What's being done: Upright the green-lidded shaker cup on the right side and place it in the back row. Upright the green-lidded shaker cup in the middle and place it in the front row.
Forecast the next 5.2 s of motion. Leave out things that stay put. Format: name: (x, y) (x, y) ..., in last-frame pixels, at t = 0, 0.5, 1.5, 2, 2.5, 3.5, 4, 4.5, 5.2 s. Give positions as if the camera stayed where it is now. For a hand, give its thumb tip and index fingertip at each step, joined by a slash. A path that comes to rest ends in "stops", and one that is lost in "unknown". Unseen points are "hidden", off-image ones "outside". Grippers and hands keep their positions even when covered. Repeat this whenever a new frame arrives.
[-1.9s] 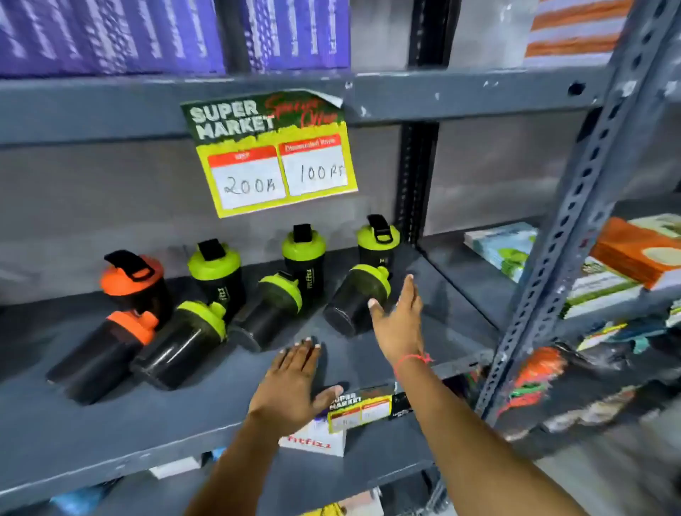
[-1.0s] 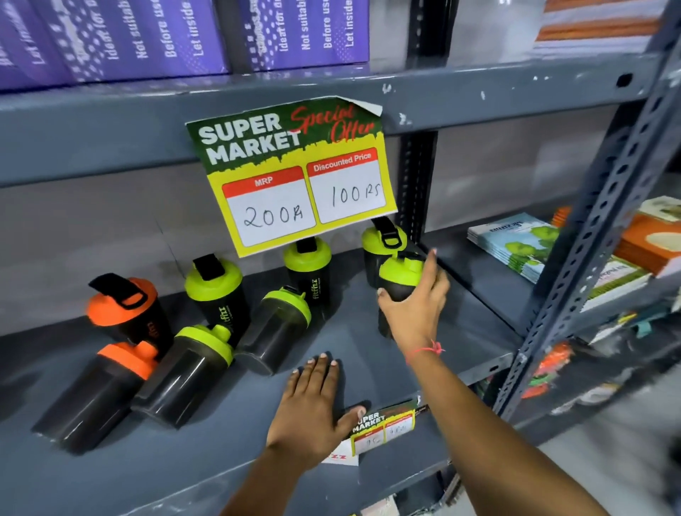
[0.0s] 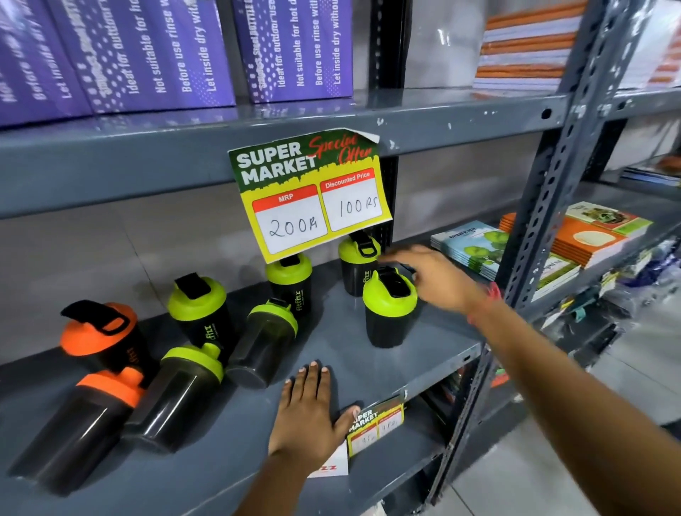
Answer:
black shaker cup with green lid: (262, 345) (262, 345) (262, 345) (262, 345) (262, 349) (298, 345) (305, 340) (309, 340) (314, 341)
left hand: (353, 403)/(322, 359) (351, 403)/(321, 359) (354, 402)/(321, 359) (323, 415)/(298, 385) (250, 451)/(239, 465) (271, 424)/(254, 385) stops
right hand: (416, 275)/(380, 252) (386, 301)/(364, 270) (376, 310)/(375, 264) (317, 260)/(329, 234) (254, 321)/(292, 310) (309, 360)/(307, 326) (294, 321)/(292, 298) (310, 333)/(297, 298) (280, 335)/(304, 281)

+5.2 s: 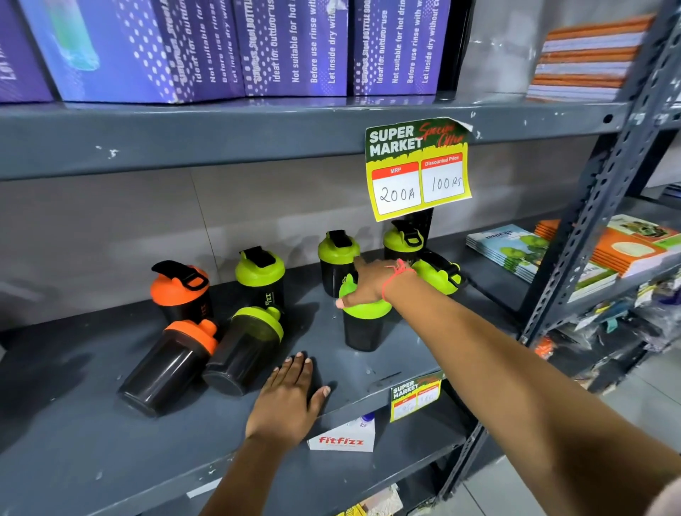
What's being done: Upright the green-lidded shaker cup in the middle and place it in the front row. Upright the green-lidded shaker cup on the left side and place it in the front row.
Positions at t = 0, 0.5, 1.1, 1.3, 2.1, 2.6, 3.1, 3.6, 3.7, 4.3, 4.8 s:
black shaker cup with green lid: (244, 350) (244, 350) (243, 353) (237, 352) (278, 330) (265, 339) (267, 339) (267, 335) (267, 339) (272, 338) (265, 338)
left hand: (324, 381)/(309, 349) (323, 383)/(306, 351) (265, 456)/(247, 428) (213, 459)/(202, 452) (242, 437)/(226, 385) (245, 430)/(229, 381) (247, 424)/(231, 378) (246, 424)/(231, 378) (247, 424)/(230, 379) (246, 425)/(231, 380) (229, 441)/(220, 398)
right hand: (338, 305)/(358, 261) (340, 303)/(361, 286) (228, 306)/(250, 291) (210, 327)/(265, 295) (256, 357)/(274, 326) (285, 345)/(298, 323) (280, 325)/(252, 299) (282, 325)/(259, 295) (267, 325)/(265, 297) (249, 325)/(282, 293) (227, 284)/(261, 259)

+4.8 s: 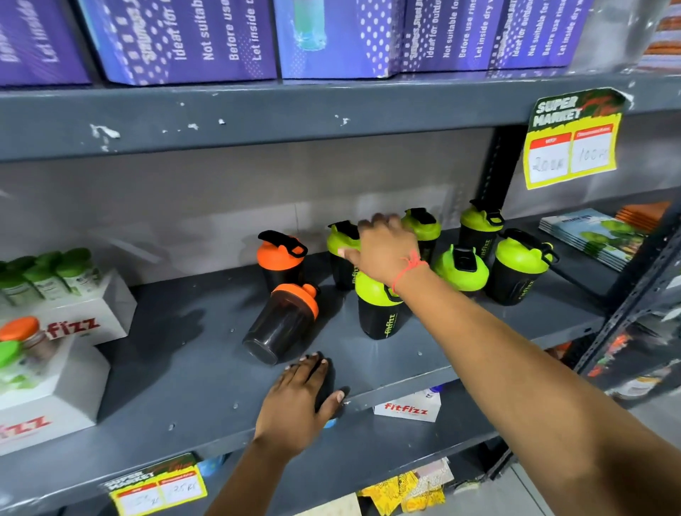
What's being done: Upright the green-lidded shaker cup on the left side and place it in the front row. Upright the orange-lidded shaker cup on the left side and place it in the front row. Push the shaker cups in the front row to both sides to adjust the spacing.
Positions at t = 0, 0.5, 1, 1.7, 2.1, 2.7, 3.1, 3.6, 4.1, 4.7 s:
black shaker cup with orange lid: (282, 322) (280, 325) (287, 319) (281, 324) (291, 329) (295, 328) (292, 328) (294, 322) stops
left hand: (340, 389)/(326, 353) (245, 403)/(229, 372) (252, 388)/(238, 354) (251, 385)/(237, 352) (251, 385)/(238, 351) (253, 386)/(240, 353) (254, 382)/(239, 349) (294, 374)/(276, 333) (356, 371)/(360, 350) (379, 348)/(358, 329)
right hand: (339, 251)/(365, 230) (268, 289)/(316, 281) (272, 330)/(296, 286) (316, 274)/(294, 263) (286, 327)/(271, 273) (304, 316)/(316, 313) (263, 280)/(294, 270) (323, 362)/(306, 329) (426, 351)/(411, 328) (426, 343)/(406, 313)

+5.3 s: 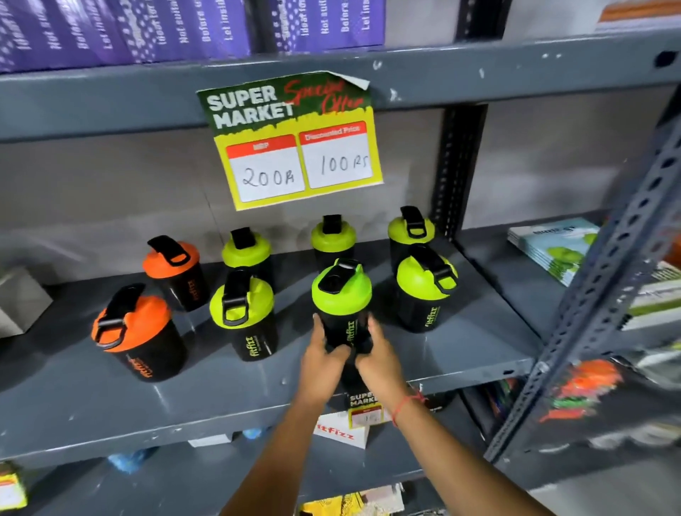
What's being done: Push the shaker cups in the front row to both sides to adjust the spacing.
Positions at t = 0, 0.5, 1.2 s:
left hand: (349, 351)/(324, 311) (392, 349)/(390, 336) (433, 342)/(407, 302)
right hand: (356, 357)/(361, 309) (457, 344)/(464, 320) (446, 342)/(449, 300)

